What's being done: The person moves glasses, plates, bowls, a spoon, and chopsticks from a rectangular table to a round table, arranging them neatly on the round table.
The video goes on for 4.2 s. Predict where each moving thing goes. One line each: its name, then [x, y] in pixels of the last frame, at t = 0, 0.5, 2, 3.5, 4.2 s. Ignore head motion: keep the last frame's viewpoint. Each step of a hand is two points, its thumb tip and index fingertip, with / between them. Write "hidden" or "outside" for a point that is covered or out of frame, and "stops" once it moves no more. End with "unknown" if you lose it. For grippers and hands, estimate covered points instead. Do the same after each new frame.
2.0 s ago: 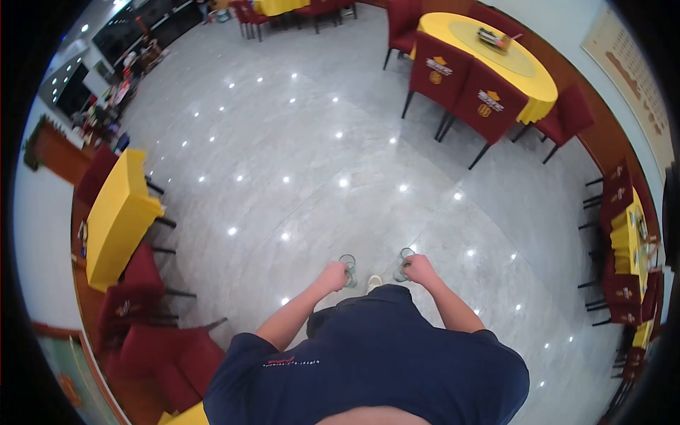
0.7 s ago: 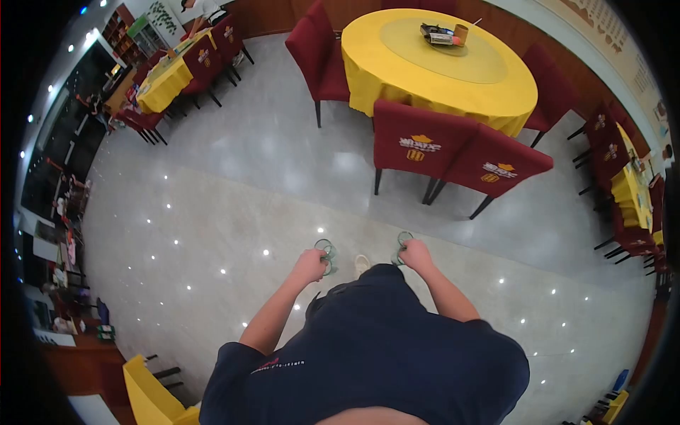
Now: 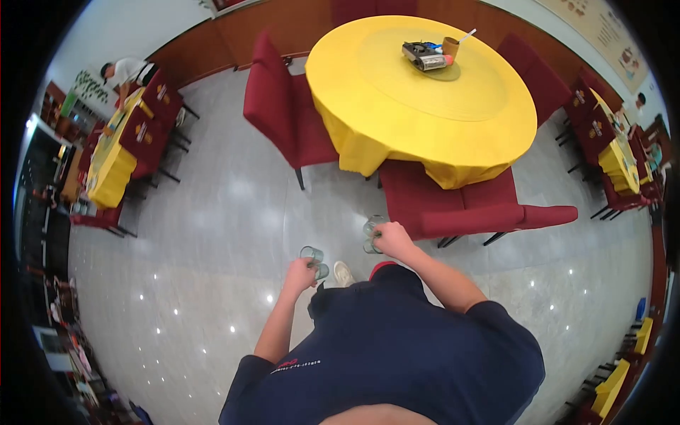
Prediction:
pair of green drinking glasses: [314, 262] [349, 163] [417, 100] [415, 85] [415, 85]
pair of green drinking glasses: [373, 235] [404, 177] [428, 104] [424, 88] [424, 88]
left hand: [314, 266]/[316, 262] [348, 160]/[350, 159] [415, 97]/[415, 97] [343, 126]/[338, 129] [326, 178]/[324, 177]
right hand: [379, 238]/[374, 231] [405, 178]/[405, 175] [429, 101]/[429, 102] [417, 176]/[416, 182] [331, 298]/[329, 300]

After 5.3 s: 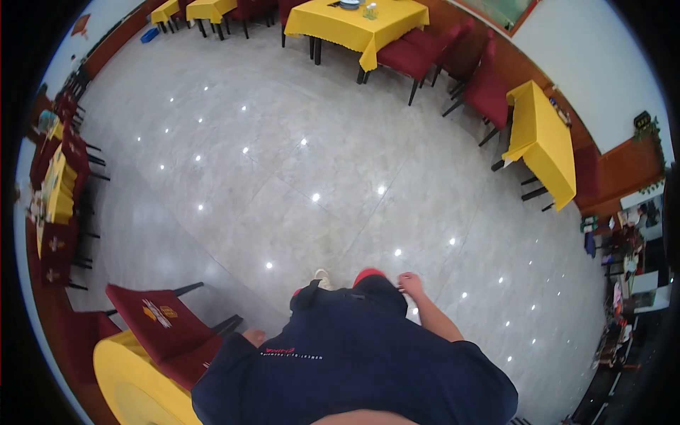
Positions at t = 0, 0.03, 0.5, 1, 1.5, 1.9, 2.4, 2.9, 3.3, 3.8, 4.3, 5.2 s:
pair of green drinking glasses: [367, 13] [367, 13] [367, 13] [367, 13] [367, 13] [367, 13] [364, 12] [363, 22] [358, 34] [339, 74] [363, 131] [407, 290]
pair of green drinking glasses: [373, 14] [373, 14] [373, 14] [373, 14] [373, 14] [373, 14] [370, 12] [370, 23] [356, 51] [300, 78] [283, 129] [313, 329]
left hand: [269, 321]/[270, 319] [266, 320]/[267, 317] [314, 179]/[311, 180] [276, 220]/[275, 224] [311, 71]/[310, 75] [320, 60]/[318, 63] [360, 18]/[361, 18] [360, 27]/[360, 28] [354, 38]/[355, 40] [337, 75]/[338, 78] [359, 133]/[362, 135] [403, 287]/[404, 284]
right hand: [399, 279]/[399, 278] [405, 276]/[405, 276] [401, 248]/[400, 250] [384, 121]/[384, 125] [395, 115]/[396, 119] [378, 74]/[379, 78] [369, 24]/[373, 24] [369, 34]/[369, 35] [350, 61]/[352, 64] [298, 88]/[297, 93] [280, 135]/[279, 140] [310, 321]/[309, 325]

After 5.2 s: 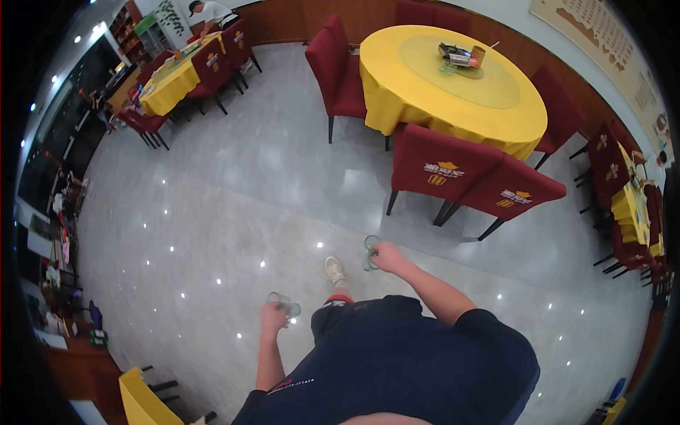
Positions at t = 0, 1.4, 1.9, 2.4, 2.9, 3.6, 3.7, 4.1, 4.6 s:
pair of green drinking glasses: [284, 305] [365, 92] [419, 79] [430, 79] [433, 75] [438, 69] stops
pair of green drinking glasses: [371, 253] [407, 107] [460, 98] [459, 91] [459, 86] [459, 80] stops
left hand: [288, 307]/[287, 309] [364, 91]/[363, 93] [418, 76]/[417, 77] [429, 77]/[429, 78] [433, 72]/[434, 70] [382, 93]/[383, 95] [383, 96]/[384, 98] [373, 120]/[374, 122] [356, 206]/[362, 212]
right hand: [374, 258]/[374, 253] [408, 111]/[410, 113] [458, 100]/[460, 101] [459, 92]/[459, 92] [458, 87]/[461, 86] [401, 140]/[404, 145] [379, 153]/[380, 159] [319, 185]/[316, 190] [276, 240]/[274, 242]

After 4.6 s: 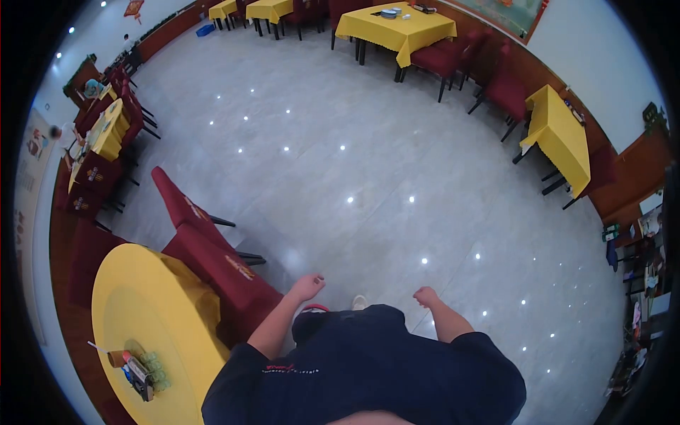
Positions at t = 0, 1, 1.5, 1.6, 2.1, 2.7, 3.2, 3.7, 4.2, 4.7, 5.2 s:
stack of blue-and-white plates: [389, 14] [389, 14] [389, 14] [389, 14] [389, 14] [389, 14] [386, 22] [386, 23] [390, 26] [385, 33] [378, 58]
left hand: [324, 285]/[321, 281] [334, 156]/[332, 159] [306, 156]/[305, 160] [306, 175]/[306, 177] [330, 35]/[329, 38] outside [378, 25]/[372, 30] [381, 29]/[379, 34] [389, 32]/[389, 36] [391, 43]/[392, 50] [386, 70]/[386, 79]
right hand: [414, 296]/[416, 296] [423, 227]/[422, 230] [408, 120]/[408, 123] [401, 101]/[401, 104] [412, 103]/[413, 107] [396, 56]/[397, 59] [392, 27]/[396, 32] [390, 28]/[392, 33] [393, 35]/[397, 42] [380, 43]/[378, 52] [368, 67]/[365, 77]

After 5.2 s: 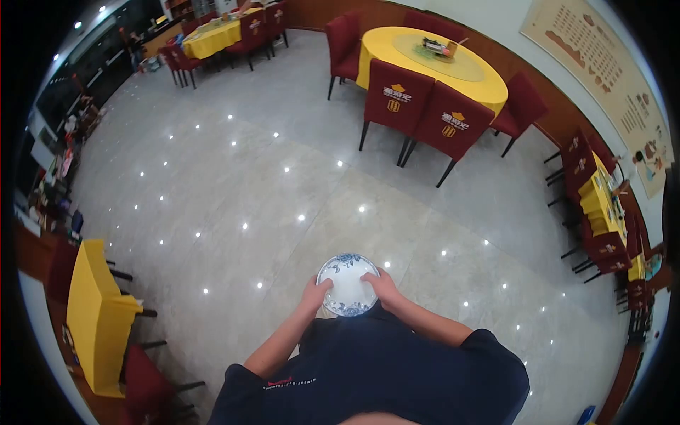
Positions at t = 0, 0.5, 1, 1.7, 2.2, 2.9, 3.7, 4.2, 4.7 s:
stack of blue-and-white plates: [348, 284] [348, 153] [334, 85] [364, 42] [399, 50] [420, 64] stops
left hand: [329, 283]/[326, 278] [332, 158]/[329, 161] [323, 92]/[322, 98] [356, 43]/[355, 48] [394, 50]/[394, 55] [416, 63]/[413, 68] [414, 59]/[413, 62] [375, 60]/[380, 58] [363, 95]/[365, 99]
right hand: [365, 276]/[367, 270] [360, 151]/[362, 155] [343, 90]/[345, 96] [371, 48]/[372, 53] [405, 55]/[406, 60] [425, 66]/[427, 71] [428, 69]/[429, 76] [369, 95]/[368, 99] [302, 132]/[300, 136]

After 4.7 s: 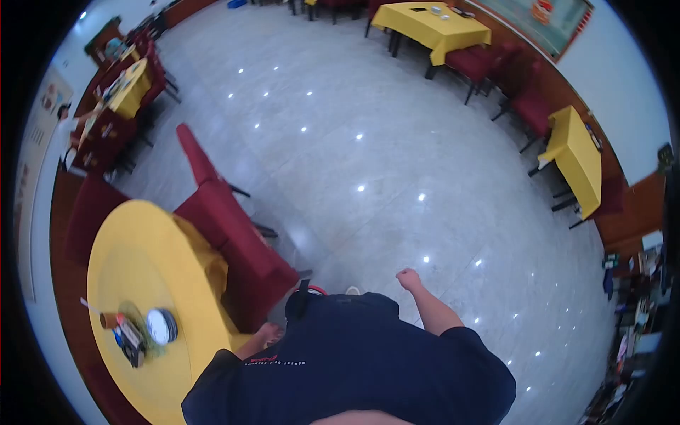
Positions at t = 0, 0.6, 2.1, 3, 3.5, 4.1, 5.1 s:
stack of small white bowls: [436, 11] [436, 11] [436, 11] [436, 11] [435, 18] [433, 18] [428, 51]
left hand: [274, 338]/[273, 332] [338, 236]/[334, 239] [377, 66]/[375, 70] [426, 13]/[424, 16] [434, 20]/[432, 24] [429, 23]/[432, 26] [428, 63]/[428, 71]
right hand: [398, 275]/[400, 275] [437, 227]/[436, 230] [464, 105]/[463, 109] [438, 19]/[440, 23] [436, 22]/[439, 27] [430, 26]/[436, 31] [419, 61]/[416, 69]

